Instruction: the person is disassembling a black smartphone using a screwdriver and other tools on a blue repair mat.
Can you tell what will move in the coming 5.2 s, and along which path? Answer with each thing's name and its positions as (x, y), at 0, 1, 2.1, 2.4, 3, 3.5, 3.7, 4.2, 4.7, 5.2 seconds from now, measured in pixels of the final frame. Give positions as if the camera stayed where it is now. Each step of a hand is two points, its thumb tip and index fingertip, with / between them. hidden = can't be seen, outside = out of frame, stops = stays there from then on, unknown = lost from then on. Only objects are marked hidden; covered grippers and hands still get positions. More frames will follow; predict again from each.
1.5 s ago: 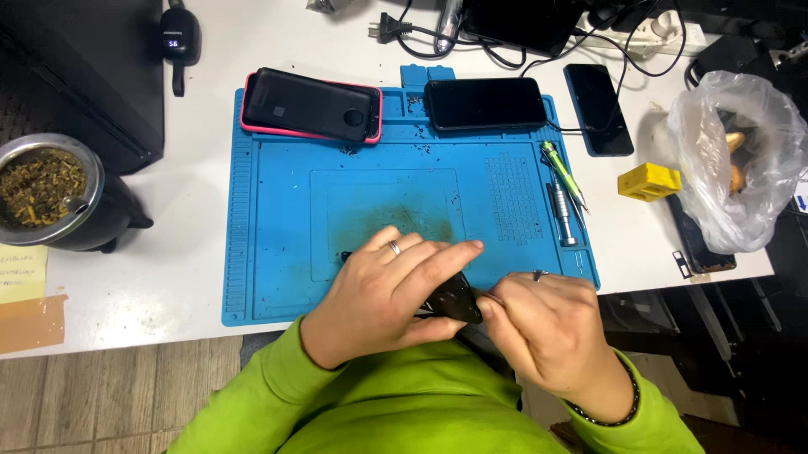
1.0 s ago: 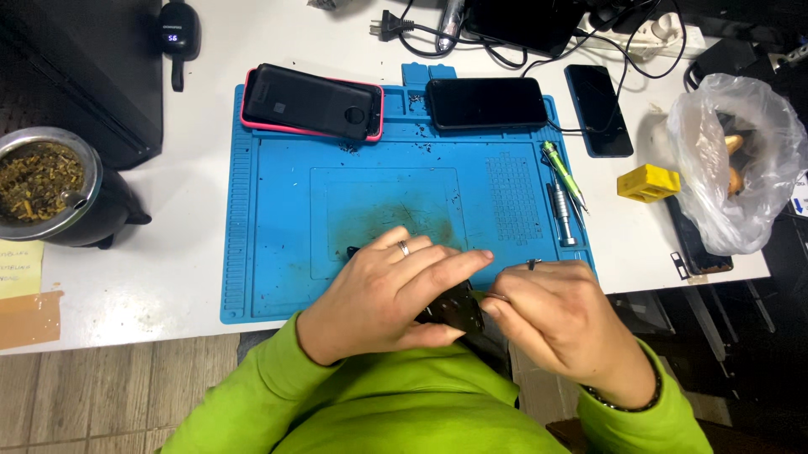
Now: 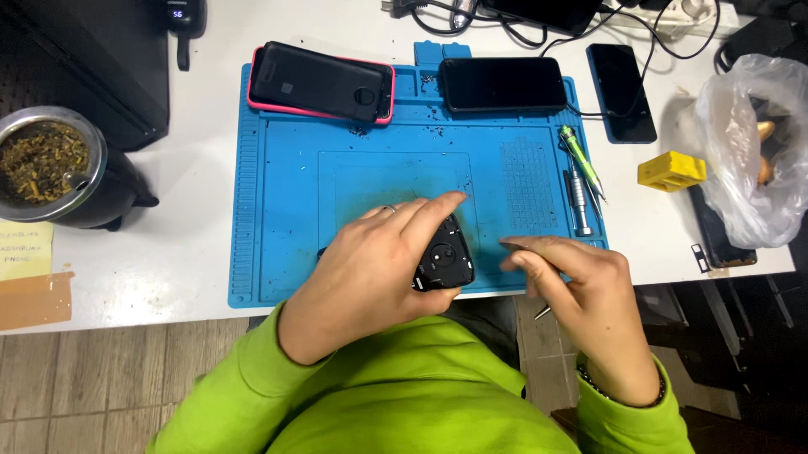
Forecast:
black smartphone body: (410, 259) (397, 252) stops
silver precision screwdriver: (577, 199) (589, 195) (555, 197) (496, 207) (490, 212) (487, 214) (481, 212) (478, 212) (476, 217) (476, 219)
white triangular opening pick: (511, 247) (530, 237) (530, 237) hidden hidden hidden hidden hidden hidden hidden
left hand: (455, 293)/(460, 197) (438, 286)/(450, 210) (441, 286)/(456, 207) (442, 285)/(452, 206) (445, 274)/(453, 221) (443, 274)/(449, 228) (442, 274)/(442, 231) (442, 271)/(438, 230) (458, 284)/(444, 207) (452, 274)/(451, 211)
right hand: (519, 257)/(511, 264) (572, 210)/(597, 201) (564, 200)/(567, 188) (506, 210)/(543, 165) (499, 217)/(519, 182) (499, 222)/(514, 186) (463, 234)/(501, 185) (468, 230)/(503, 180) (453, 246)/(503, 189) (465, 242)/(503, 192)

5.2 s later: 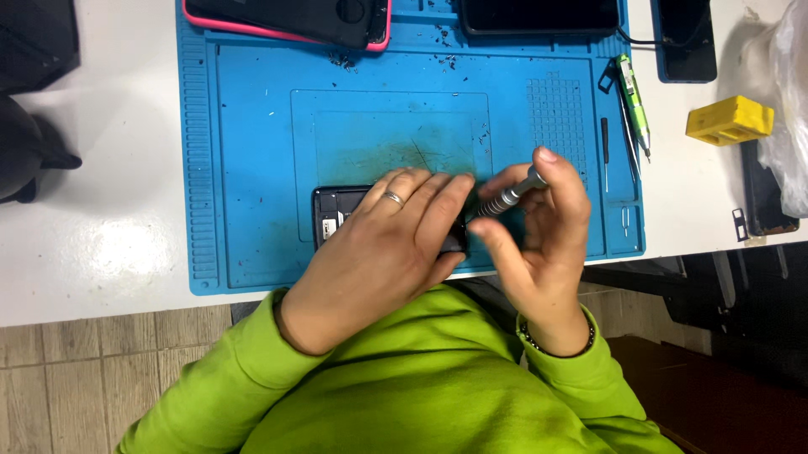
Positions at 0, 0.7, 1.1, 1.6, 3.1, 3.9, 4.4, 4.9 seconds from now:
black plastic motherboard cover: (454, 232) (453, 229) (450, 221) (459, 214) (482, 141) (475, 144) stops
silver precision screwdriver: (505, 199) (518, 199) (521, 201) (580, 196) (584, 122) (577, 125) (569, 124) (569, 129)
left hand: (463, 254)/(465, 178) (462, 256)/(465, 177) (466, 257)/(462, 166) (478, 247)/(466, 163) (498, 94)/(457, 131) (495, 98)/(453, 131) stops
right hand: (482, 218)/(540, 158) (494, 220)/(561, 157) (502, 219)/(559, 170) (552, 208)/(648, 168) (558, 125)/(638, 86) (561, 132)/(627, 84) stops

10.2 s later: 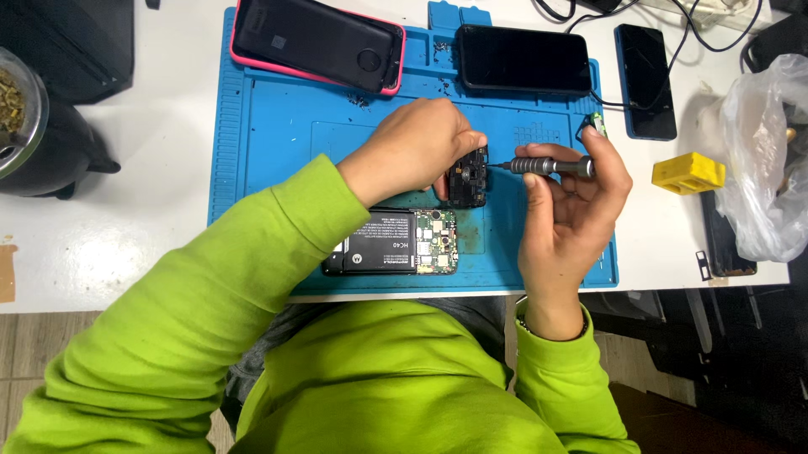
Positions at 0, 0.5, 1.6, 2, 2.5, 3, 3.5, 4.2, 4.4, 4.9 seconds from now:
black plastic motherboard cover: (468, 177) (465, 177) (491, 154) (523, 145) (486, 152) (492, 162) (491, 160) (513, 173) (510, 182) (502, 199)
silver precision screwdriver: (544, 166) (539, 164) (526, 199) (565, 198) (517, 217) (530, 206) (521, 207) (530, 239) (582, 227) (564, 227)
left hand: (483, 141)/(442, 161) (483, 141)/(446, 170) (482, 111)/(480, 159) (504, 147)/(509, 143) (497, 130)/(499, 133) (503, 147)/(507, 146) (504, 154)/(506, 149) (526, 170)/(538, 155) (519, 169)/(536, 152) (507, 189)/(522, 160)
right hand: (534, 170)/(586, 135) (528, 171)/(577, 132) (512, 186)/(512, 186) (538, 173)/(540, 175) (499, 189)/(509, 171) (508, 174)/(513, 202) (505, 179)/(515, 205) (520, 203)/(525, 194) (558, 187)/(549, 173) (523, 184)/(525, 179)

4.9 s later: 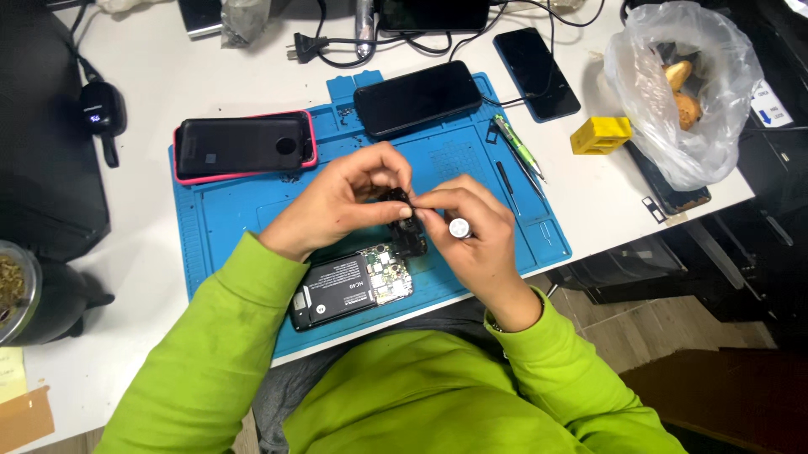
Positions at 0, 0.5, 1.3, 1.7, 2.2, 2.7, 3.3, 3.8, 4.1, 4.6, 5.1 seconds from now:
black plastic motherboard cover: (404, 223) (393, 220) (384, 178) (374, 169) (426, 186) (455, 190) stops
silver precision screwdriver: (460, 228) (438, 220) (426, 199) (425, 186) (585, 158) (577, 169) (535, 193) (532, 192) stops
left hand: (410, 212)/(412, 186) (407, 207)/(411, 182) (377, 160)/(372, 142) (364, 142)/(355, 130) (436, 154)/(432, 139) (426, 196)/(423, 168) (345, 326)/(327, 254) (349, 315)/(334, 249) (270, 304)/(251, 257) (204, 330)/(232, 336) (289, 305)/(266, 269)
right hand: (415, 206)/(410, 202) (416, 199)/(414, 204) (423, 195)/(426, 194) (432, 195)/(424, 188) (569, 183)/(571, 135) (573, 188)/(592, 146) (530, 191)/(547, 193) (544, 190)/(542, 197) (553, 189)/(551, 191) (546, 193)/(545, 191) (543, 193)/(543, 191)

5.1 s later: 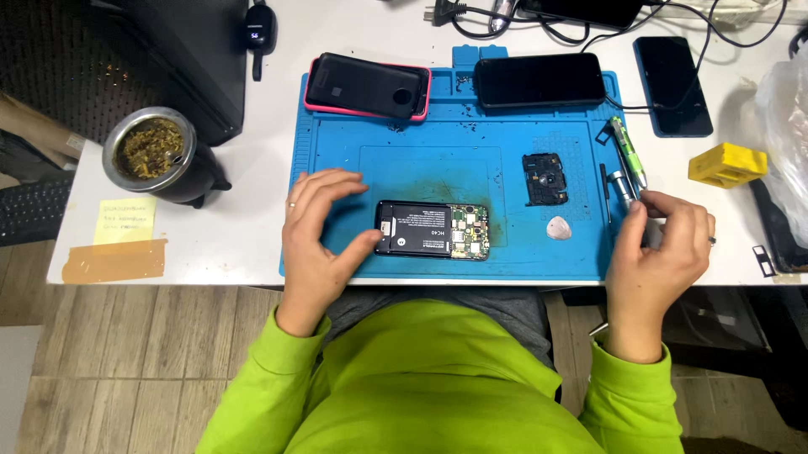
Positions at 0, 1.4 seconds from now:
black plastic motherboard cover: (545, 179) (486, 219)
left hand: (377, 226)/(364, 191) (419, 260)/(416, 201)
right hand: (642, 203)/(643, 200) (499, 196)/(491, 182)

